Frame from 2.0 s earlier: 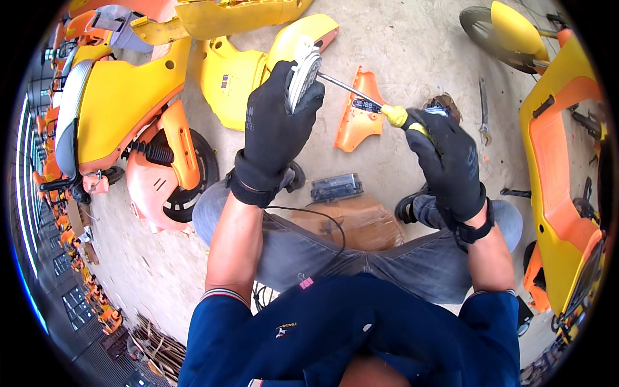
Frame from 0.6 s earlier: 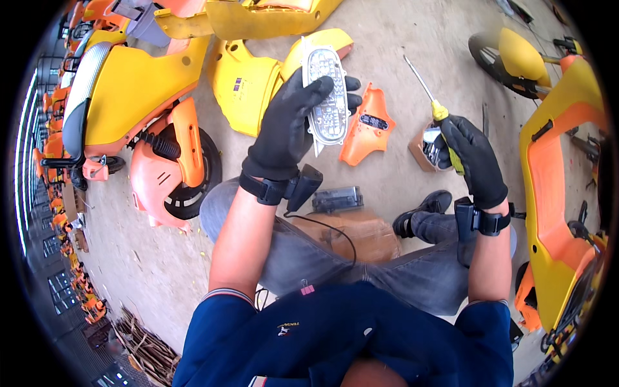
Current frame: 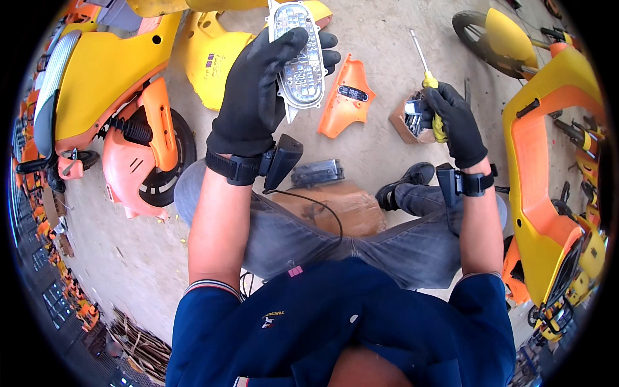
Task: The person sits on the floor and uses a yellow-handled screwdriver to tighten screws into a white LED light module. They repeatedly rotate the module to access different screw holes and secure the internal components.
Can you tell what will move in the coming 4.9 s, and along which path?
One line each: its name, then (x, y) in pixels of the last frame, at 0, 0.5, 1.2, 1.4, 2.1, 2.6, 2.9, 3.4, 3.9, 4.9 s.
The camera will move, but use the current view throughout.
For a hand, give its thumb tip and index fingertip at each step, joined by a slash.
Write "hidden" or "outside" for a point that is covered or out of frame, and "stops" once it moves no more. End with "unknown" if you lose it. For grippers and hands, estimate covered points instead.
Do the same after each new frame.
white LED light module: (298, 55) (293, 56) (288, 69) (280, 70) (283, 70) (285, 72) (284, 72) (285, 74) (285, 73) (361, 69)
yellow-handled screwdriver: (430, 84) (380, 121) (361, 142) stops
black oval display faceplate: (353, 93) (353, 93) (353, 93) (353, 93) (353, 93) (352, 96) (347, 105) stops
left hand: (291, 35)/(313, 26) (287, 47)/(306, 32) (284, 52)/(295, 46) (278, 55)/(288, 48) (280, 56)/(289, 48) (282, 58)/(291, 50) (281, 59)/(290, 52) (285, 63)/(287, 57) (286, 60)/(287, 55) (378, 62)/(379, 59)
right hand: (429, 88)/(424, 94) (374, 113)/(385, 118) (368, 115)/(371, 113) (365, 111)/(371, 107) (355, 133)/(355, 137) (354, 109)/(358, 103) (358, 107)/(359, 105) (350, 101)/(353, 97) (353, 97)/(356, 100) (410, 77)/(402, 68)

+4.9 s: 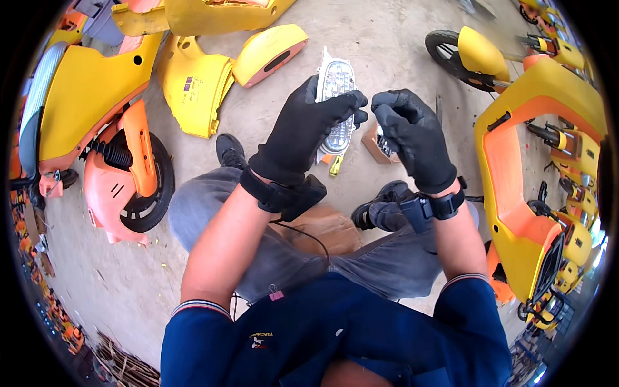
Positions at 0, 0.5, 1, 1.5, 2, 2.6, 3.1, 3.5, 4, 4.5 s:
white LED light module: (336, 104) (356, 115) (367, 121) (371, 119) (373, 122) (375, 125) (378, 126) (372, 136) (325, 92) (307, 87)
left hand: (352, 98)/(353, 93) (372, 112)/(371, 102) (380, 126)/(380, 112) (384, 141)/(384, 120) (383, 148)/(377, 116) (381, 149)/(376, 110) (380, 150)/(379, 105) (384, 147)/(387, 126) (312, 66)/(339, 65) (295, 76)/(321, 60)
right hand: (382, 110)/(374, 101) (385, 122)/(376, 116) (393, 121)/(392, 111) (384, 126)/(387, 119) (384, 126)/(388, 117) (388, 127)/(390, 118) (389, 125)/(399, 129) (390, 119)/(392, 130) (361, 141)/(362, 139) (338, 171)/(337, 165)

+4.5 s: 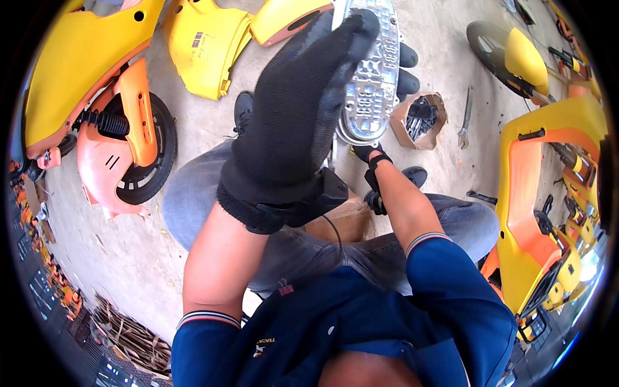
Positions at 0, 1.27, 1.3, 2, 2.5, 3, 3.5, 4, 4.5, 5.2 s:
white LED light module: (369, 66) (397, 45) (398, 45) (389, 42) (389, 44) (387, 43) (386, 45) (382, 42) (380, 39) (389, 43)
yellow-handled screwdriver: (354, 149) (561, 148) (559, 148) (538, 164) (536, 168) (535, 175) (530, 170) (543, 185) (547, 206) (531, 163)
left hand: (360, 48)/(391, 32) (416, 70)/(409, 59) (418, 71)/(409, 60) (406, 74)/(393, 57) (407, 76)/(392, 58) (401, 75)/(391, 52) (398, 74)/(387, 46) (392, 73)/(379, 40) (393, 70)/(377, 37) (399, 73)/(387, 39)
right hand: (353, 143)/(353, 137) (524, 129)/(521, 105) (524, 133)/(522, 109) (506, 153)/(517, 123) (501, 155)/(513, 125) (496, 161)/(515, 138) (499, 167)/(521, 147) (488, 158)/(509, 141) (481, 158)/(494, 138) (518, 150)/(520, 133)

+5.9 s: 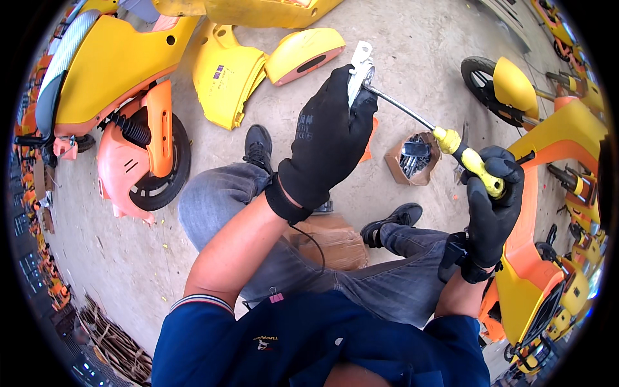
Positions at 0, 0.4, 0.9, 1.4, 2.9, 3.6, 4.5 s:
white LED light module: (361, 78) (358, 77) (359, 77) (363, 80) (371, 89) (368, 86) (363, 73)
yellow-handled screwdriver: (448, 140) (445, 141) (443, 141) (442, 146) (433, 162) (428, 163) (424, 160)
left hand: (369, 102)/(359, 81) (368, 102)/(358, 80) (368, 101)/(357, 78) (369, 104)/(359, 74) (370, 113)/(367, 79) (365, 110)/(362, 75) (360, 100)/(356, 66)
right hand: (473, 182)/(488, 167) (468, 185)/(485, 166) (467, 177)/(482, 159) (462, 179)/(474, 161) (444, 193)/(443, 173) (433, 188)/(438, 178) (430, 193)/(434, 170)

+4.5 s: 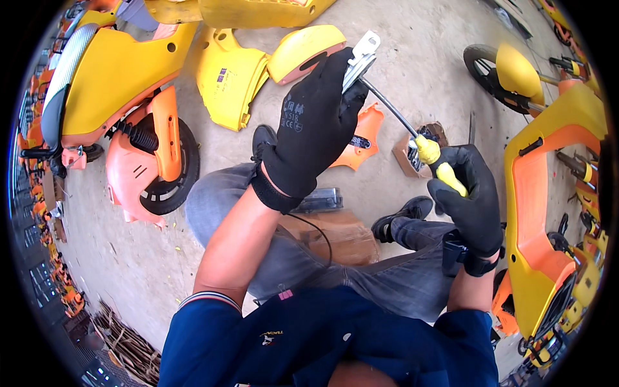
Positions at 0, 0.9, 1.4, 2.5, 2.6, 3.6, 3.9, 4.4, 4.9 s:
white LED light module: (359, 66) (351, 69) (353, 79) (342, 74) (341, 75) (342, 99) (344, 99) (343, 98) (322, 68)
yellow-handled screwdriver: (427, 150) (424, 143) (417, 157) (415, 140) (414, 141) (442, 121) (438, 123) (430, 130) (421, 140)
left hand: (359, 94)/(351, 60) (354, 93)/(347, 66) (352, 101)/(344, 73) (349, 98)/(338, 73) (349, 97)/(339, 74) (349, 106)/(357, 70) (351, 97)/(361, 70) (345, 91)/(358, 71) (347, 86)/(339, 55)
right hand: (435, 183)/(438, 159) (432, 175)/(446, 147) (433, 175)/(420, 168) (427, 171)/(441, 147) (427, 170)/(442, 145) (450, 143)/(431, 137) (445, 146)/(428, 140) (432, 152)/(421, 142) (426, 171)/(437, 136)

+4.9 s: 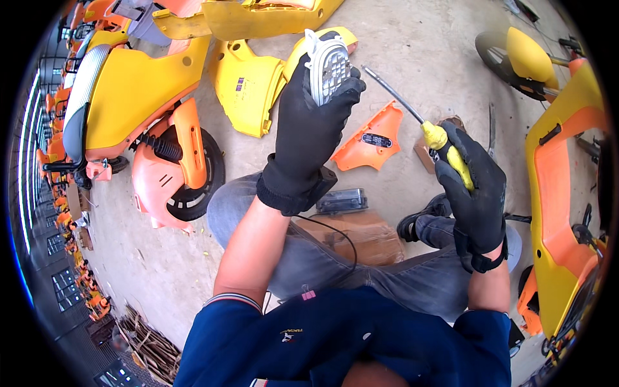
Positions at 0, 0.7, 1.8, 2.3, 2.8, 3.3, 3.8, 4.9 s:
white LED light module: (329, 72) (330, 82) (320, 95) (317, 93) (323, 103) (322, 95) (317, 105) (323, 99)
yellow-handled screwdriver: (434, 135) (426, 142) (413, 147) (412, 152) (410, 165) (416, 151) (407, 173) (416, 161)
left hand: (355, 88)/(345, 58) (356, 99)/(349, 55) (344, 110)/(340, 78) (347, 110)/(341, 74) (345, 119)/(350, 86) (347, 113)/(349, 82) (341, 119)/(349, 93) (349, 115)/(353, 86)
right hand: (441, 167)/(450, 130) (438, 170)/(442, 132) (426, 172)/(435, 142) (420, 183)/(424, 153) (422, 196)/(414, 172) (420, 173)/(429, 144) (424, 192)/(407, 184) (433, 186)/(422, 166)

